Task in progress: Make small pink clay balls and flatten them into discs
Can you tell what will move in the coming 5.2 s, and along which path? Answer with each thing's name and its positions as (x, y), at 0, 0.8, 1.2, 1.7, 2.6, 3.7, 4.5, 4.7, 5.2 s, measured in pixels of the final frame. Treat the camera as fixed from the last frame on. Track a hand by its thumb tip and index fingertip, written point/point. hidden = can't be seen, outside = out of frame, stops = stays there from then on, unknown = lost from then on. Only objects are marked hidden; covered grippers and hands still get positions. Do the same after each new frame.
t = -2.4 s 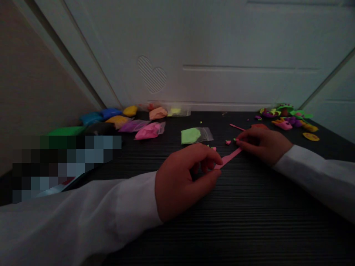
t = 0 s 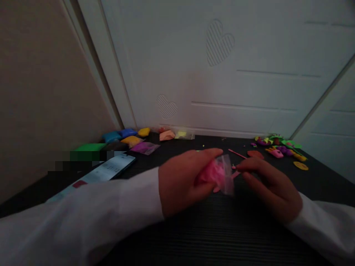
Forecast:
clear bag of pink clay: (215, 174) (218, 197) (220, 202) (223, 210) (222, 222) (217, 225) (214, 201) (209, 191) (215, 208)
small lump of pink clay: hidden hidden hidden hidden hidden (246, 225) (239, 192) hidden hidden
left hand: (210, 181)/(218, 152) (218, 212)/(222, 193) (222, 216)/(227, 194) (229, 231)/(230, 196) (238, 259)/(222, 226) (223, 262)/(215, 228) (224, 226)/(218, 209) (220, 212)/(214, 201) (222, 230)/(218, 212)
right hand: (245, 176)/(237, 170) (240, 203)/(235, 198) (236, 205)/(223, 191) (238, 209)/(228, 207) (235, 225)/(229, 218) (249, 225)/(253, 229) (242, 197)/(235, 189) (235, 215)/(235, 209) (239, 215)/(227, 214)

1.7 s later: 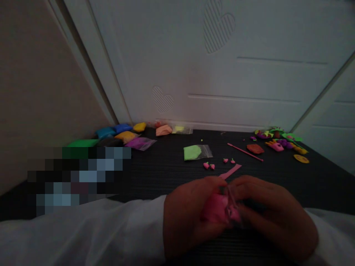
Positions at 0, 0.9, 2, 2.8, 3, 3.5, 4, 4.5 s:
clear bag of pink clay: (222, 209) (220, 222) (215, 223) (212, 199) (206, 190) (213, 207) (214, 208) (214, 210)
small lump of pink clay: hidden hidden (246, 224) (239, 190) hidden hidden hidden hidden
left hand: (228, 228)/(229, 193) (237, 257)/(221, 224) (221, 260)/(214, 226) (223, 225)/(216, 206) (219, 211)/(212, 199) (220, 228)/(216, 210) (225, 231)/(216, 213) (218, 218)/(209, 219)
right hand: (238, 206)/(227, 205) (234, 223)/(228, 217) (249, 224)/(253, 229) (242, 194)/(234, 187) (234, 212)/(234, 206) (239, 213)/(226, 213) (232, 222)/(224, 222) (234, 212)/(219, 209)

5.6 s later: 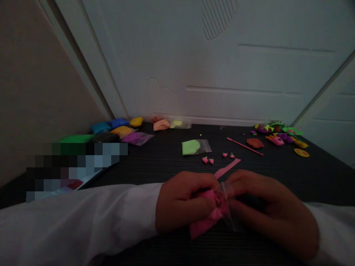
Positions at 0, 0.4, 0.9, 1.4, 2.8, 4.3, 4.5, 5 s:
clear bag of pink clay: (212, 211) (210, 205) (211, 203) (209, 203) (216, 186) (219, 193) stops
stretchy scrap of pink clay: hidden hidden hidden hidden (240, 192) (281, 154) (272, 162) (260, 170)
left hand: (217, 205)/(219, 209) (222, 205)/(219, 204) (220, 213)/(220, 203) (219, 200)/(219, 199) (225, 198)/(213, 184) (225, 202)/(215, 195) stops
right hand: (233, 207)/(218, 200) (228, 210)/(221, 206) (233, 205)/(228, 206) (233, 207)/(221, 198) (248, 195)/(241, 206) (280, 149)/(278, 156) (272, 156)/(268, 163) (244, 195)/(233, 184)

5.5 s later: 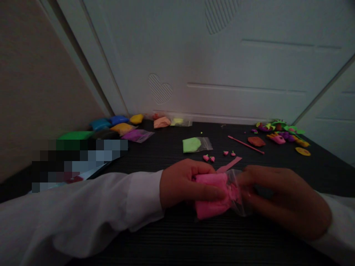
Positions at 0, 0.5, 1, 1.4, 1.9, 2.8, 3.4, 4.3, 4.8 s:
clear bag of pink clay: (219, 194) (208, 167) (208, 168) (208, 168) (208, 168) (207, 168) (207, 159) (220, 184) (225, 202)
small lump of pink clay: (228, 205) (228, 205) (226, 203) (235, 203) (243, 193) (244, 187) (228, 194) (231, 193) (234, 192)
stretchy scrap of pink clay: (249, 176) (239, 183) hidden hidden hidden hidden hidden hidden hidden
left hand: (226, 196)/(217, 193) (211, 164)/(212, 167) (211, 166)/(212, 167) (210, 166)/(211, 167) (212, 167)/(212, 167) (212, 166)/(210, 167) (214, 168)/(214, 166) (225, 211)/(224, 200) (228, 227)/(226, 216)
right hand: (242, 191)/(237, 192) (243, 182)/(236, 185) (233, 212)/(225, 209) (240, 201)/(233, 207) (242, 193)/(239, 201) (240, 189)/(232, 197) (241, 197)/(227, 199) (245, 196)/(242, 195) (246, 198)/(246, 205)

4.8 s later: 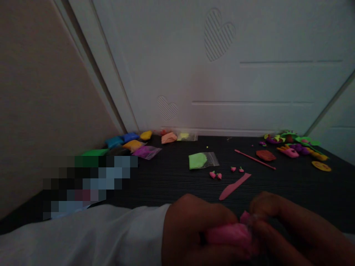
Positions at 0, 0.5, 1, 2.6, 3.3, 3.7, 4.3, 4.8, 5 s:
clear bag of pink clay: (233, 235) (234, 238) (235, 222) (165, 164) stops
small lump of pink clay: (245, 217) hidden hidden (243, 238) (226, 239) (223, 220) (223, 221) stops
left hand: (241, 261)/(238, 247) (241, 263)/(240, 237) (232, 231)/(233, 211) unknown

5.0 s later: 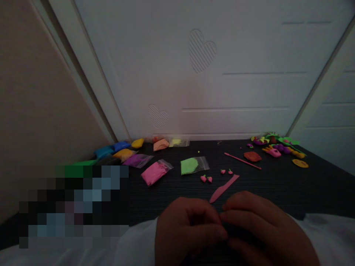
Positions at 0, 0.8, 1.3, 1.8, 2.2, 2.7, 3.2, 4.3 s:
small lump of pink clay: (214, 226) (217, 231) (217, 224) (216, 217) (215, 212) (204, 229) hidden (224, 229)
left hand: (226, 235)/(220, 237) (229, 249)/(223, 237) (220, 215)/(219, 205) (223, 222)/(207, 227) (224, 225)/(221, 211) (214, 201)/(203, 234) (218, 210)/(216, 227) (229, 226)/(235, 236)
right hand: (234, 239)/(222, 220) (234, 238)/(222, 221) (236, 238)/(222, 221) (237, 238)/(223, 221) (237, 238)/(222, 221) (237, 238)/(224, 222) (238, 235)/(224, 220) (237, 189)/(232, 184)

